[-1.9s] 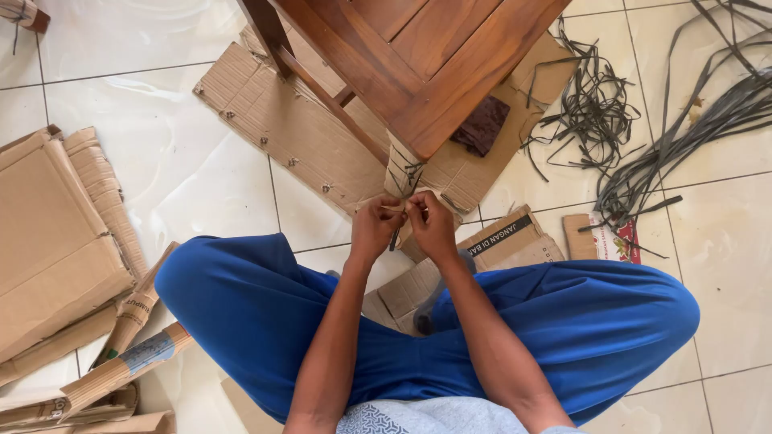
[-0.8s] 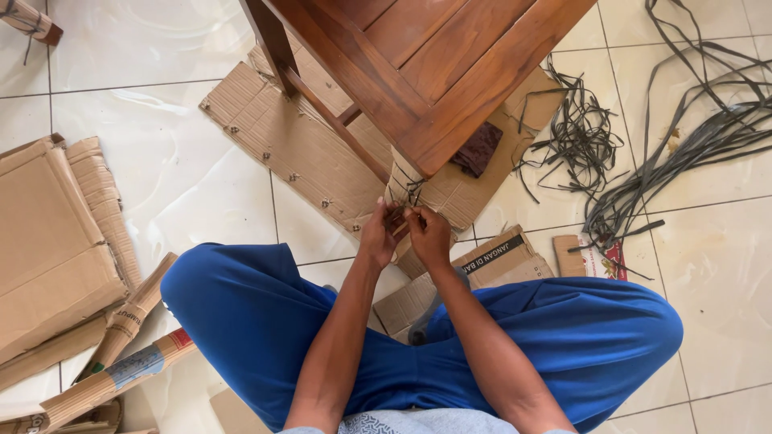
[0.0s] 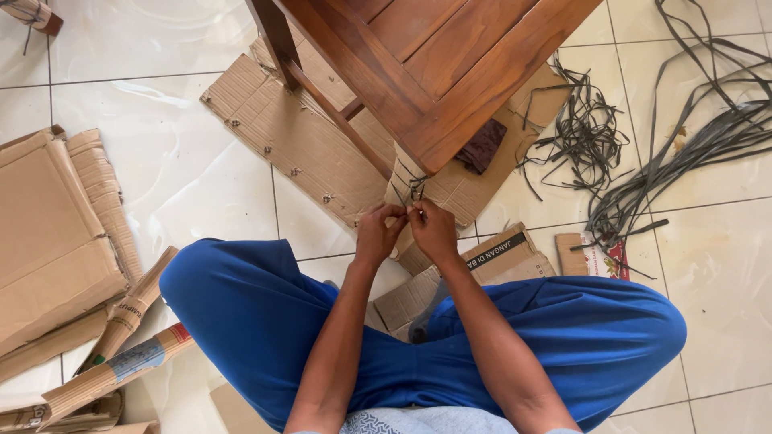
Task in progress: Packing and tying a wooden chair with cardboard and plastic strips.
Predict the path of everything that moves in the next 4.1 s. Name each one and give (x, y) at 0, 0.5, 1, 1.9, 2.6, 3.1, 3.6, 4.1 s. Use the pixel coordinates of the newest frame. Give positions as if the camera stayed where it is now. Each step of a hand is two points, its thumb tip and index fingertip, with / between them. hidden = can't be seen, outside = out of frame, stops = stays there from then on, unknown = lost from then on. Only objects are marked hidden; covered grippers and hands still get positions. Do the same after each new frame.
black plastic strip: (408, 207) (400, 198) (398, 194) (407, 199) (410, 206) (409, 206) (405, 207) (404, 201)
left hand: (406, 217)/(401, 213) (381, 202)/(376, 202) (375, 191)/(370, 192) (388, 220)/(392, 212) (405, 218)/(408, 212) (406, 217)/(406, 213) (399, 220)/(400, 215) (394, 196)/(399, 203)
right hand: (409, 207)/(414, 209) (416, 199)/(418, 199) (417, 202)/(417, 199) (423, 201)/(427, 204) (420, 209)/(416, 207) (412, 203)/(415, 204) (413, 213)/(408, 205) (408, 209)/(408, 203)

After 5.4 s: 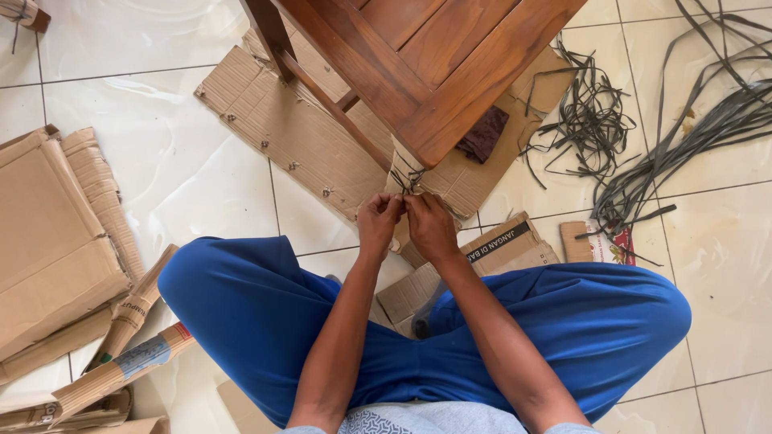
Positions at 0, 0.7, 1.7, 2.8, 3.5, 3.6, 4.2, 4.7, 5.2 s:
black plastic strip: (403, 193) (402, 196) (402, 192) (405, 188) (396, 190) (398, 191) (403, 186) (401, 179) (396, 176)
left hand: (398, 195)/(400, 200) (396, 197)/(398, 196) (388, 184)/(391, 186) (393, 190)/(392, 181) (388, 190)/(386, 191) (401, 189)/(406, 195) (397, 191)/(390, 183) stops
right hand: (409, 205)/(406, 199) (405, 204)/(405, 200) (404, 198)/(404, 206) (413, 213)/(421, 203) (418, 217)/(424, 206) (417, 217)/(423, 208) (417, 196)/(422, 183) (411, 183)/(413, 179) (400, 184)/(403, 177)

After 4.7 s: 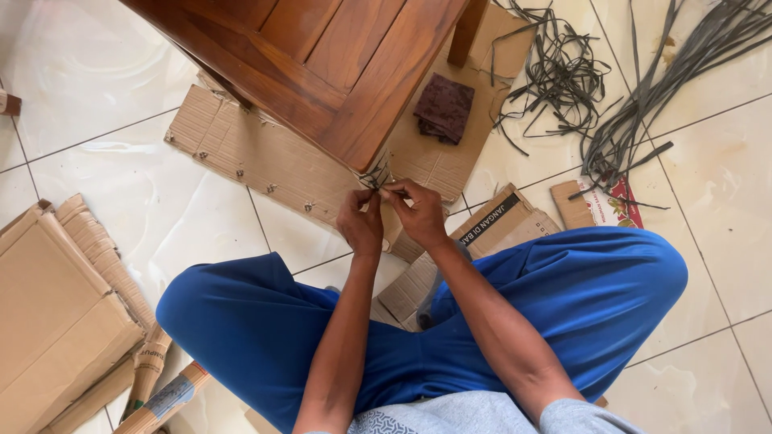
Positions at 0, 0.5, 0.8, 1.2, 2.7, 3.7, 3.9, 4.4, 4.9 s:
black plastic strip: (375, 189) (369, 188) (369, 182) (373, 183) (370, 207) stops
black plastic strip: hidden hidden hidden hidden (433, 201) (414, 222) (400, 230) (409, 239) (430, 208)
left hand: (376, 192)/(369, 195) (371, 193)/(369, 195) (375, 189)/(367, 190) (379, 189)/(368, 191) (408, 220)/(405, 219) (396, 236)/(395, 231) (368, 227)/(364, 218) (370, 224)/(359, 198) (350, 204)/(336, 177)
right hand: (384, 193)/(386, 188) (370, 198)/(372, 190) (385, 190)/(386, 178) (457, 165)/(456, 158) (458, 174)/(454, 176) (423, 189)/(415, 189) (422, 184)/(415, 179) (407, 186)/(403, 186) (416, 143)/(406, 141)

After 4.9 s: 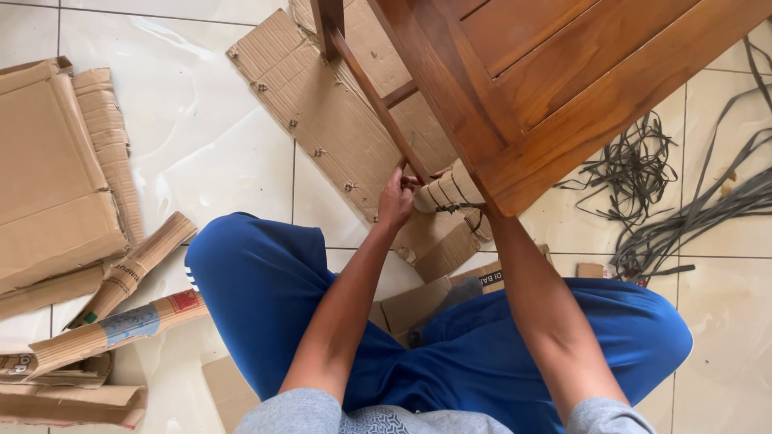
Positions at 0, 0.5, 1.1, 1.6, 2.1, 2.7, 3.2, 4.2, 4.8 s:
black plastic strip: (475, 223) (418, 188) (434, 202) (425, 219) (428, 224) (429, 223) (427, 220) (426, 211) (426, 219)
left hand: (407, 186)/(404, 153) (412, 189)/(411, 188) (415, 195)/(414, 195) (423, 207)/(421, 210) (430, 217)/(425, 221) (428, 219)/(427, 217) (419, 226)/(419, 229) (420, 215)/(422, 213) (420, 222)/(416, 220)
right hand: (487, 156)/(473, 149) (497, 168)/(484, 159) (454, 205)/(451, 210) (435, 221)/(434, 223) (429, 232)/(428, 229) (434, 231)/(434, 223) (436, 231)/(430, 220) (435, 221)/(434, 216) (436, 227)/(435, 220)

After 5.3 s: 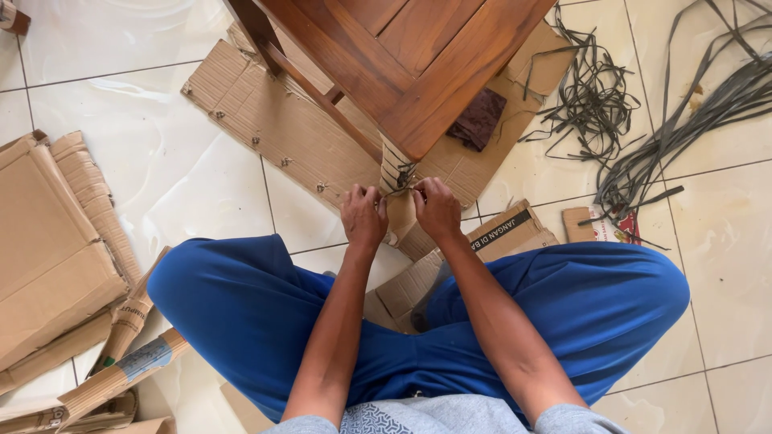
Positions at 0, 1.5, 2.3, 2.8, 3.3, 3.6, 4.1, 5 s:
left hand: (384, 200)/(378, 198) (383, 197)/(390, 196) (399, 202)/(401, 197) (400, 207)/(402, 200) (396, 208)/(397, 203) (392, 201)/(392, 205) (392, 192)/(395, 198) (394, 197)/(395, 194)
right hand: (413, 191)/(419, 189) (419, 190)/(411, 195) (399, 205)/(399, 208) (402, 194)/(406, 194) (402, 196)/(405, 194) stops

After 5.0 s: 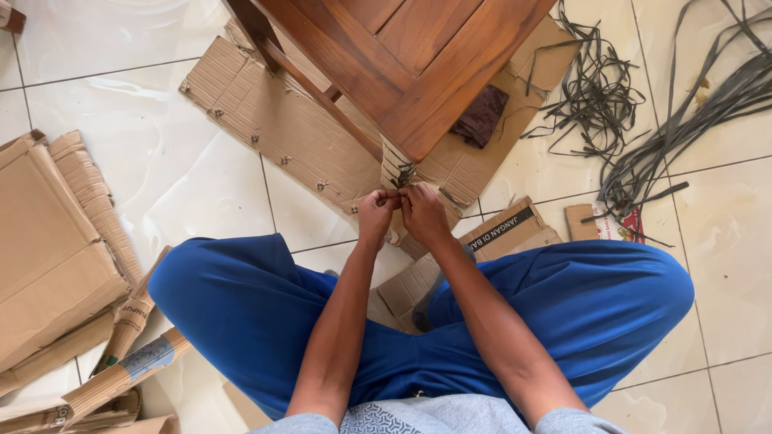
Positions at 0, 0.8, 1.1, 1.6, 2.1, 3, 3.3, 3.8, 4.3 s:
black plastic strip: (397, 190) (398, 192) (398, 189) (395, 189) (397, 186) (393, 166) stops
left hand: (396, 197)/(397, 193) (394, 197)/(391, 192) (394, 195)/(391, 193) (394, 194)/(392, 194) (396, 192)/(391, 192) (414, 207)/(409, 198) (432, 215)/(422, 184) (431, 221)/(425, 188) (435, 221)/(427, 186)
right hand: (403, 197)/(402, 192) (405, 197)/(411, 197) (407, 189)/(407, 197) (404, 187)/(401, 194) (412, 173)/(407, 181) (469, 152)/(457, 160) (480, 158)/(474, 159) (519, 151)/(527, 144) (535, 123)/(547, 103)

